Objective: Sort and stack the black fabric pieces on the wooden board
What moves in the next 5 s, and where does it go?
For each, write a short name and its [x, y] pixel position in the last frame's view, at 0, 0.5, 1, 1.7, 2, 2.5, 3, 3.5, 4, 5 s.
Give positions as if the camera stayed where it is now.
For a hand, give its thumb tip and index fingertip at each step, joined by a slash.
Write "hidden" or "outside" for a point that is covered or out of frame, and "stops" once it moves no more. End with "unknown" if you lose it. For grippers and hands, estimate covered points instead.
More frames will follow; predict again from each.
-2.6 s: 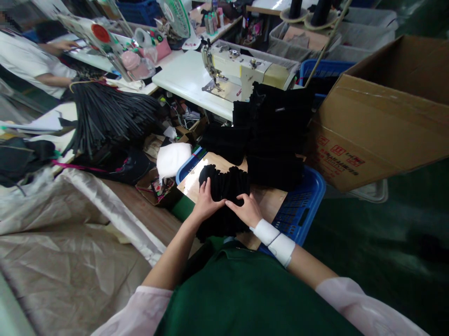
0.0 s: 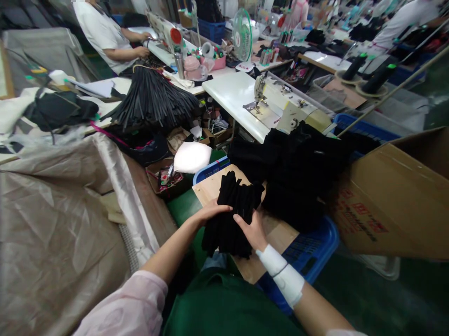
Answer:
left hand: [233, 208]/[233, 189] [226, 205]/[226, 196] [244, 212]/[242, 203] [242, 209]/[238, 208] [243, 218]/[240, 208] [238, 210]/[243, 208] [243, 216]/[242, 211] [252, 221]/[247, 212] [255, 227]/[254, 218] [242, 227]/[244, 222]
right hand: [236, 216]/[245, 205] [253, 212]/[252, 207] [257, 207]/[254, 210] [256, 209]/[257, 209] [246, 210]/[251, 210] [259, 212]/[259, 211] [267, 214]/[266, 208] [256, 211]/[257, 211] [259, 212]/[259, 212] [255, 214]/[256, 217]

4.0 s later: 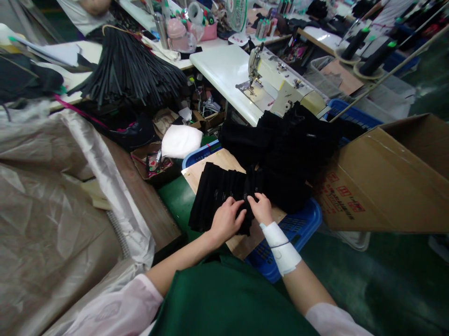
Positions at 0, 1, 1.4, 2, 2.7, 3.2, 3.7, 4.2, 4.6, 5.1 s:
left hand: [244, 210]/[243, 202] [232, 210]/[234, 206] [239, 211]/[236, 198] [240, 215]/[239, 204] [234, 211]/[233, 200] [233, 212]/[233, 203] [232, 214]/[233, 204] [229, 210]/[226, 199] [239, 221]/[241, 213] [230, 214]/[230, 203]
right hand: [249, 196]/[248, 197] [245, 198]/[246, 201] [249, 200]/[251, 195] [241, 197]/[244, 198] [248, 200]/[248, 195] [242, 201]/[242, 199] [240, 202]/[243, 199] [250, 204]/[247, 200] [238, 201]/[242, 200] [239, 198]/[242, 200]

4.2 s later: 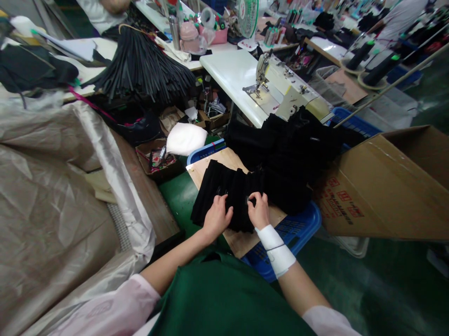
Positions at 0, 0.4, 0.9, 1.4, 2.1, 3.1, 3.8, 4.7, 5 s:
left hand: [231, 207]/[228, 196] [240, 217]/[242, 210] [231, 210]/[232, 200] [234, 209]/[234, 201] [231, 214]/[233, 204] [237, 212]/[237, 203] [235, 212]/[234, 204] [228, 208]/[227, 197] [226, 212]/[226, 203]
right hand: [251, 202]/[249, 198] [240, 199]/[243, 198] [241, 196]/[244, 198] [245, 199]/[246, 199] [239, 198]/[242, 199] [243, 202]/[244, 198] [235, 200]/[239, 199] [243, 202]/[245, 197] [246, 203]/[242, 202]

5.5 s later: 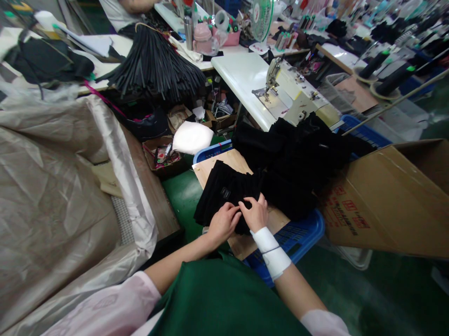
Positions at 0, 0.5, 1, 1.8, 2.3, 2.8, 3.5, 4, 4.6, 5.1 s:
bundle of black fabric pieces: hidden [246, 197] [254, 197] [276, 93] [251, 137] stops
left hand: [238, 213]/[239, 208] [227, 206]/[224, 205] [240, 224]/[247, 215] [223, 214]/[227, 195] [222, 208]/[223, 192] [214, 195]/[206, 196] [229, 203]/[226, 192] [226, 200]/[222, 189] [231, 202]/[229, 194] [229, 205]/[228, 195]
right hand: [241, 203]/[243, 201] [245, 202]/[245, 200] [244, 201]/[271, 191] [276, 128]/[284, 111] [249, 148]/[257, 133] [226, 201]/[228, 197] [233, 207]/[232, 198] [241, 203]/[239, 193] [234, 205]/[233, 196] [235, 204]/[236, 196]

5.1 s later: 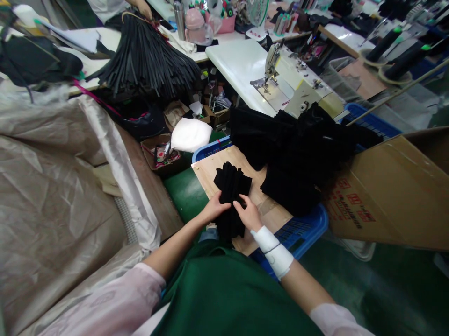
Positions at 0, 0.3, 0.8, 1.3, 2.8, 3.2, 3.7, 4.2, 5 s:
left hand: [230, 204]/[229, 194] [234, 203]/[230, 193] [231, 204]/[229, 192] [234, 201]/[231, 192] [231, 203]/[233, 195] [236, 207]/[235, 196] [230, 198]/[233, 197] [240, 205]/[234, 196] [234, 198]/[235, 198]
right hand: [236, 202]/[237, 194] [235, 201]/[236, 195] [246, 206]/[239, 197] [241, 200]/[239, 202] [236, 200]/[239, 199] [235, 200]/[238, 199] [245, 199]/[243, 206] [241, 199]/[240, 204] [235, 201]/[237, 200]

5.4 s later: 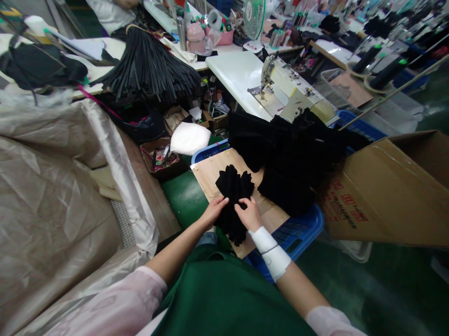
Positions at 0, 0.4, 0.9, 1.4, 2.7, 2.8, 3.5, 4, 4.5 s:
stack of black fabric pieces: [234, 201] [234, 201] [234, 200] [235, 199] [235, 200] [235, 200] [234, 203] [237, 201] [243, 207]
left hand: [231, 198]/[233, 200] [229, 200]/[233, 201] [232, 204]/[232, 199] [233, 200]/[234, 198] [232, 209]/[233, 200] [232, 210]/[233, 199] [221, 208]/[227, 193] [240, 219]/[241, 204] [230, 198]/[229, 199]
right hand: [237, 205]/[237, 203] [240, 205]/[239, 204] [241, 202]/[242, 200] [239, 200]/[238, 200] [241, 197]/[237, 201] [241, 196]/[237, 201] [248, 200]/[247, 197] [239, 198]/[253, 191] [250, 204]/[251, 199]

